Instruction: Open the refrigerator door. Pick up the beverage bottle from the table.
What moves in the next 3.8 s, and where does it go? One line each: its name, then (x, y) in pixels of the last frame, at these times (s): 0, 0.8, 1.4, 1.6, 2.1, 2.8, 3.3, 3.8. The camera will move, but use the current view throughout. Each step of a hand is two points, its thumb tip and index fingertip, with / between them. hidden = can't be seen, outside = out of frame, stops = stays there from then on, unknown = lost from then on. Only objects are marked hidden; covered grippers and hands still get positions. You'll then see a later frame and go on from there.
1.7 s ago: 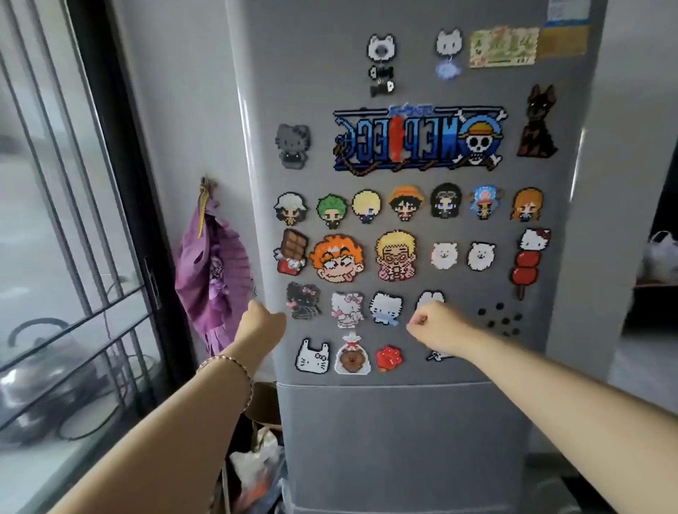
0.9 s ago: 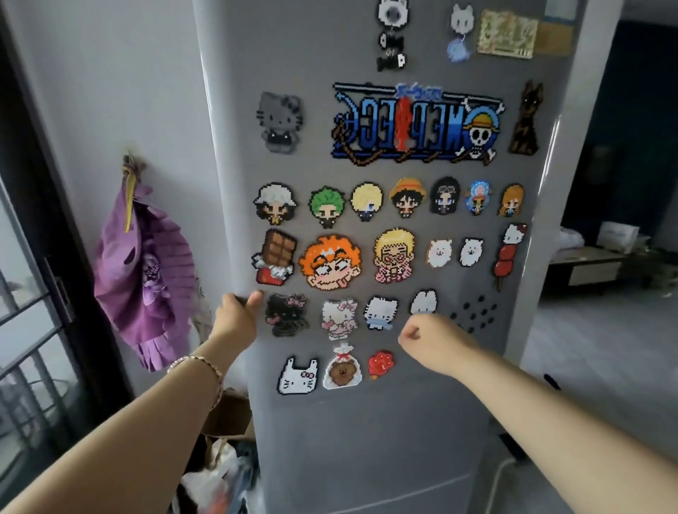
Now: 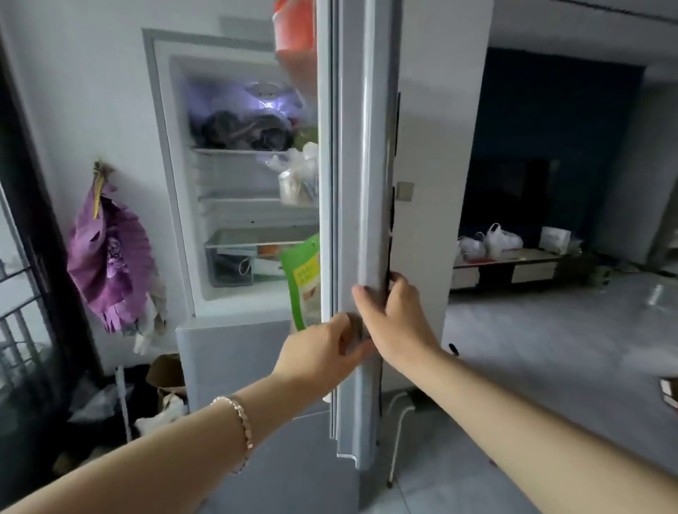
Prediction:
gray refrigerator door: (355, 228) (455, 203) (413, 200) stops
left hand: (371, 335)/(346, 341) (401, 283)/(392, 293) (559, 378)/(540, 388) outside unknown
right hand: (358, 282)/(381, 277) (549, 272)/(592, 270) outside outside unknown

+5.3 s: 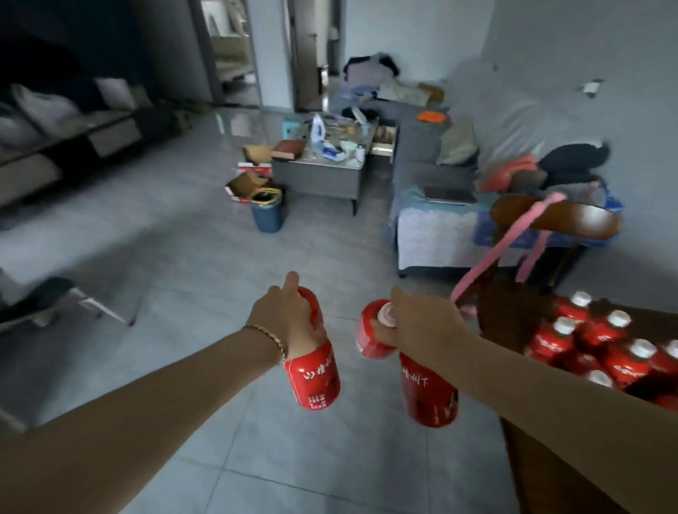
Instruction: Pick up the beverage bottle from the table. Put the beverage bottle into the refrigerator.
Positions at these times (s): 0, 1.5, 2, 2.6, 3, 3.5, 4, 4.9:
red beverage bottle: (429, 390) outside outside outside outside outside outside outside

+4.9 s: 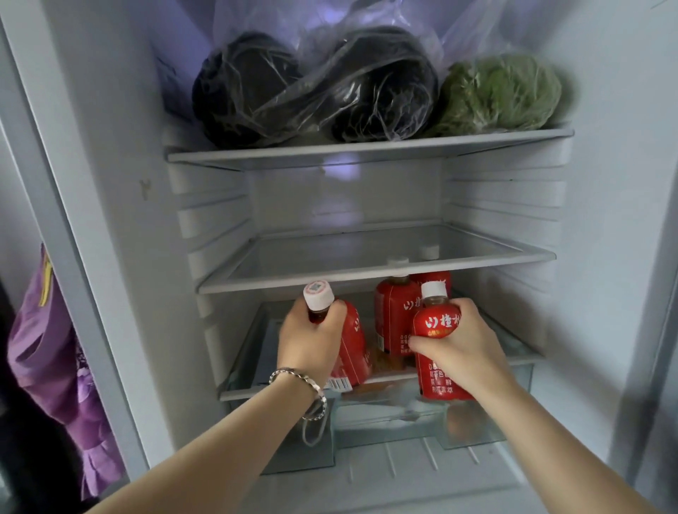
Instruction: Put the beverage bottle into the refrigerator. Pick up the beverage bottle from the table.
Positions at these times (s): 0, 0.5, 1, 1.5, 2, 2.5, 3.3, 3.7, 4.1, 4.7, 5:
red beverage bottle: (441, 348) (423, 307) (409, 295) (417, 304) stops
red beverage bottle: (343, 341) (357, 335) (327, 288) (329, 298) stops
left hand: (337, 301)/(338, 311) (364, 278)/(351, 286) (361, 275)/(318, 287) (427, 416)/(412, 439) unknown
right hand: (402, 340)/(435, 303) (395, 312)/(426, 271) (393, 304)/(432, 271) (485, 407)/(488, 418) unknown

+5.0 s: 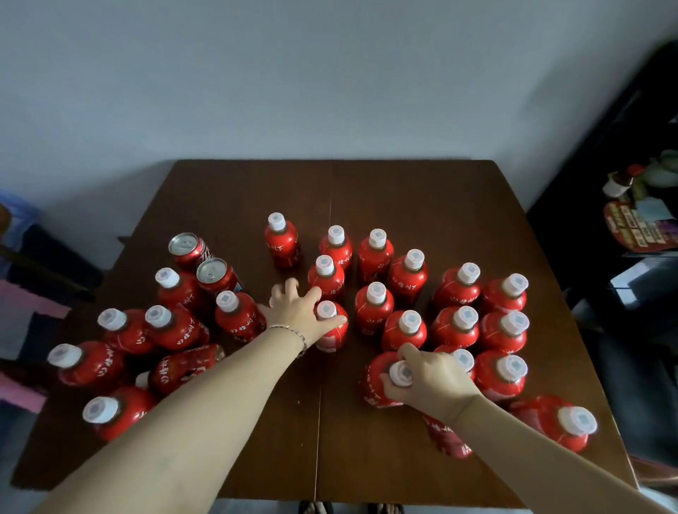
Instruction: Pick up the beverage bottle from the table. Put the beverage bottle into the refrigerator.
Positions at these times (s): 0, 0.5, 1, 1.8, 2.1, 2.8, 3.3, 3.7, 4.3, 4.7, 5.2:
red beverage bottle: (385, 379) (369, 358) (339, 338) hidden hidden hidden hidden hidden hidden hidden hidden
red beverage bottle: (449, 435) (424, 412) (406, 394) hidden hidden hidden hidden hidden hidden hidden hidden
red beverage bottle: (331, 326) (340, 322) (281, 345) hidden hidden hidden hidden hidden hidden hidden hidden
red beverage bottle: (281, 322) (278, 334) (254, 416) hidden hidden hidden hidden hidden hidden hidden hidden
left hand: (341, 315)/(319, 293) (350, 309)/(337, 287) (273, 327)/(250, 327) unknown
right hand: (379, 370)/(405, 367) (360, 340)/(382, 336) (320, 315)/(344, 307) unknown

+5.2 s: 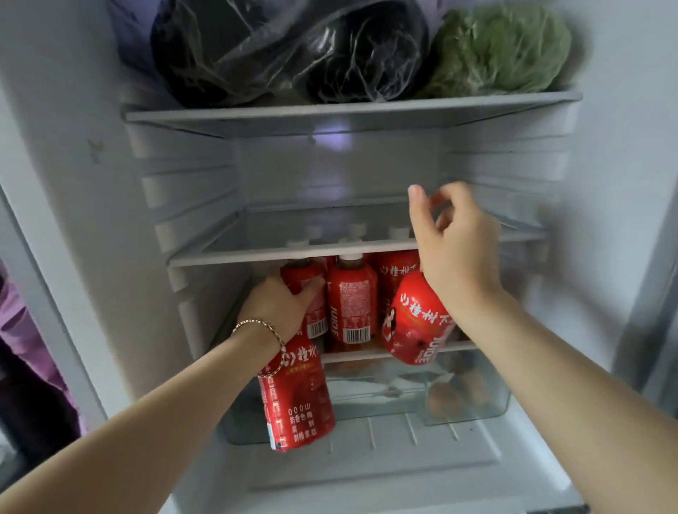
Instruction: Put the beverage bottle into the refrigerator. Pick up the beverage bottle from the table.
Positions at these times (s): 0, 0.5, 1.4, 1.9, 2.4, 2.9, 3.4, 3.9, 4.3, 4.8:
red beverage bottle: (420, 320) (405, 298) (395, 281) (395, 281) (395, 281) (395, 281) (395, 281) (395, 281) hidden hidden
red beverage bottle: (306, 297) (304, 295) (303, 274) (303, 274) (303, 274) (303, 274) (303, 274) (303, 274) hidden hidden
red beverage bottle: (296, 397) (288, 398) (287, 344) (302, 314) (296, 310) (296, 286) (298, 301) (298, 301) hidden hidden
left hand: (320, 273)/(291, 278) (318, 274)/(289, 274) (248, 231)/(256, 262) (237, 241)/(240, 252) (236, 243)/(240, 251) (240, 249)/(249, 261) (361, 433)/(337, 433) outside unknown
right hand: (414, 189)/(425, 213) (374, 316)/(431, 274) (254, 375)/(298, 309) (268, 332)/(326, 284) (269, 318)/(328, 288) (312, 317)/(319, 295) (412, 450)/(407, 468) unknown

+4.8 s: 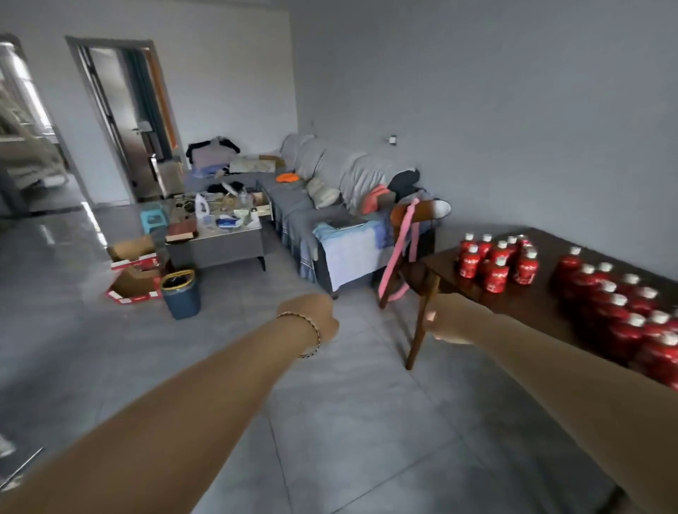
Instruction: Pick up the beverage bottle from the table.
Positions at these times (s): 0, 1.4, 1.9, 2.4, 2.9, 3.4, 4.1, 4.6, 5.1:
red beverage bottle: (469, 263) (480, 241) (480, 244) (485, 245) (487, 246) (491, 244) (495, 248) (491, 247) (478, 235)
red beverage bottle: hidden (489, 258) (493, 265) (526, 275) hidden hidden hidden hidden (524, 261)
red beverage bottle: (496, 276) (496, 276) (496, 276) (496, 276) (496, 276) (498, 275) (508, 277) (507, 276) (501, 253)
red beverage bottle: hidden (502, 255) (502, 255) (502, 255) (502, 255) (502, 255) (508, 256) (503, 256) (481, 243)
left hand: (330, 316)/(323, 317) (479, 250)/(478, 248) (481, 252)/(478, 254) (486, 255)/(482, 255) (486, 256)/(482, 255) (491, 254)/(487, 254) (512, 251)/(513, 246) (506, 251)/(505, 248) (484, 239)/(482, 232)
right hand: (428, 319)/(425, 322) (491, 256)/(494, 258) (490, 269)/(493, 261) (512, 278)/(534, 270) (497, 265)/(512, 273) (504, 265)/(511, 272) (520, 262)/(526, 282) (511, 265)/(520, 273) (498, 242)/(506, 247)

